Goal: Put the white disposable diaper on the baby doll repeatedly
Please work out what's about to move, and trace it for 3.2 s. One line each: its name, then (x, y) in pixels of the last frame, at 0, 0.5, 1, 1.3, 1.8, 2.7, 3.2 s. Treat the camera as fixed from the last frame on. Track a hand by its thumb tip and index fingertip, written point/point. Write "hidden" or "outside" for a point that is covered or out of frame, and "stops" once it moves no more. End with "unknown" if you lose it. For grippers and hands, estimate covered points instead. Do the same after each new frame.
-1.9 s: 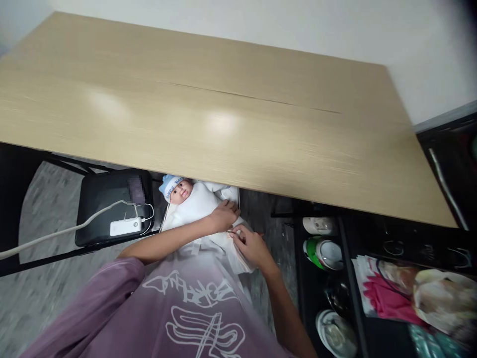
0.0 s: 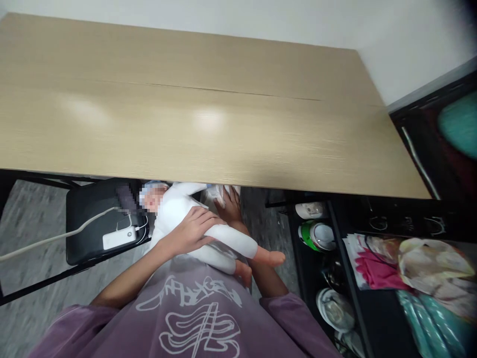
baby doll in white outfit: (188, 219) (183, 218) (181, 219) (182, 226) (185, 237) (212, 159) (210, 102)
left hand: (219, 239)/(228, 223) (216, 243)/(223, 228) (215, 249)/(223, 235) (173, 241)/(170, 233) (162, 252)/(148, 234) (179, 147)/(167, 139) (183, 94)/(170, 91)
right hand: (216, 199)/(222, 188) (214, 205)/(219, 192) (193, 197)/(185, 184) (188, 204)/(185, 198) (199, 215)/(191, 205) (245, 155)/(250, 147) (237, 103)/(242, 96)

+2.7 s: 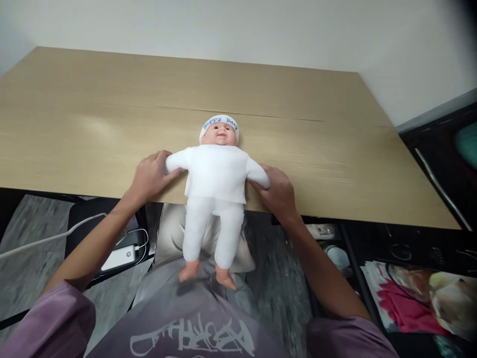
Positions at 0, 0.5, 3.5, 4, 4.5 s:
baby doll in white outfit: (216, 184) (214, 119) (214, 108) stops
left hand: (183, 170)/(172, 160) (189, 117)/(177, 113) (124, 215)/(120, 220) unknown
right hand: (250, 178)/(255, 169) (242, 125)/(247, 118) (232, 238)/(229, 234) stops

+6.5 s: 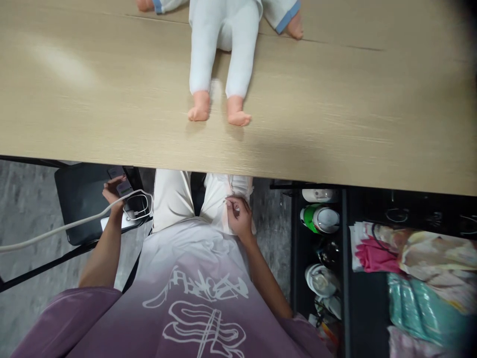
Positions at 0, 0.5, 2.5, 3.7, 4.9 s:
dark smartphone: (121, 183) (122, 183) (117, 178) (92, 181) (94, 186)
left hand: (105, 182)/(122, 179) (107, 181)/(122, 179) (133, 186)/(116, 184) (117, 185)/(89, 189) (117, 192)/(91, 196)

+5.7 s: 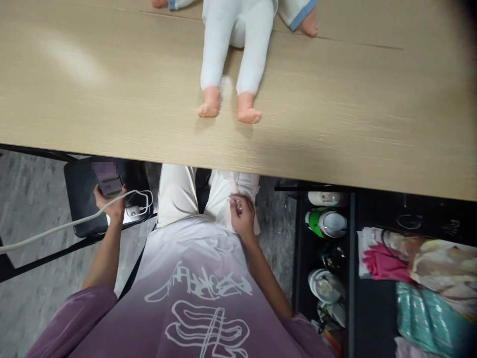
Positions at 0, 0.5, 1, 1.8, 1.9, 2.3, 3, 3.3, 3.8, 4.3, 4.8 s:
baby doll in white outfit: (238, 8) (238, 8) (238, 8) (238, 8) (238, 8) (238, 8) (238, 8) outside outside outside outside
white disposable diaper: (234, 196) (234, 196) (234, 200) (237, 192) (227, 184) (223, 184) (218, 158) (221, 158) (222, 136) (223, 88) (230, 76)
dark smartphone: (109, 178) (115, 180) (117, 184) stops
left hand: (126, 187)/(101, 184) (130, 188)/(113, 187) unknown
right hand: (232, 201)/(229, 199) (233, 201)/(230, 199) (243, 198)/(256, 194) (242, 206)/(244, 191) (230, 190)/(231, 181) (245, 191)/(262, 172) (204, 157)/(206, 130) (204, 156)/(203, 128) (209, 98)/(205, 77) (214, 40)/(213, 34) (253, 52)/(248, 18)

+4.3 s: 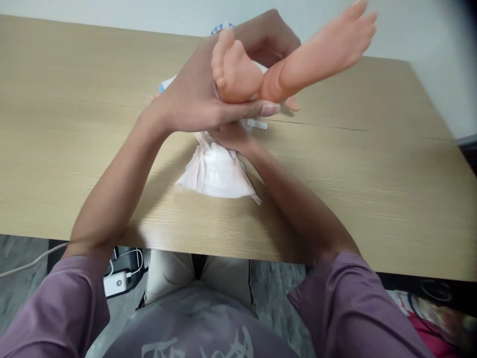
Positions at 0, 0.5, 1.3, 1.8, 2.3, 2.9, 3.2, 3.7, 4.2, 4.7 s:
baby doll in white outfit: (231, 80) (228, 99) (221, 119) stops
white disposable diaper: (218, 164) (223, 185) (216, 172) (226, 108) (221, 137) (221, 144) (221, 146) (221, 144) (209, 143) (210, 145)
left hand: (289, 110)/(290, 83) (232, 175)/(237, 147) (202, 198)/(199, 172) (214, 70)/(206, 89) unknown
right hand: (207, 128)/(207, 121) (243, 160)/(236, 134) (234, 196)/(233, 168) (249, 88)/(244, 99) (256, 109)/(251, 122) (257, 148)/(268, 156) (263, 125)/(270, 142) (239, 140)/(234, 120) (200, 124)/(196, 94) (193, 127)/(198, 86)

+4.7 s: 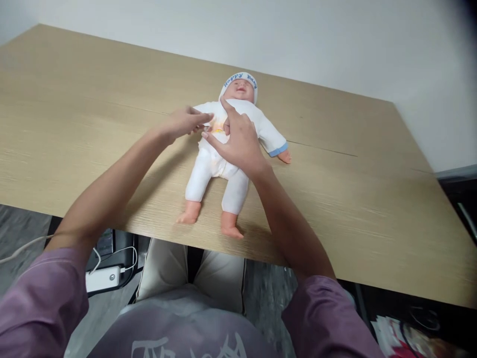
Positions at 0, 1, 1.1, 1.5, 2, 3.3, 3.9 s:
left hand: (216, 115)/(203, 129) (211, 107)/(205, 114) (208, 113)/(203, 120) (215, 181)/(206, 175) (216, 171)/(209, 171) (212, 160)/(208, 155) (207, 125)/(193, 120)
right hand: (206, 134)/(215, 101) (231, 116)/(226, 111) (231, 131)/(228, 131) (229, 187)/(229, 188) (227, 179)/(227, 180) (239, 177)/(240, 173) (263, 121)/(267, 124)

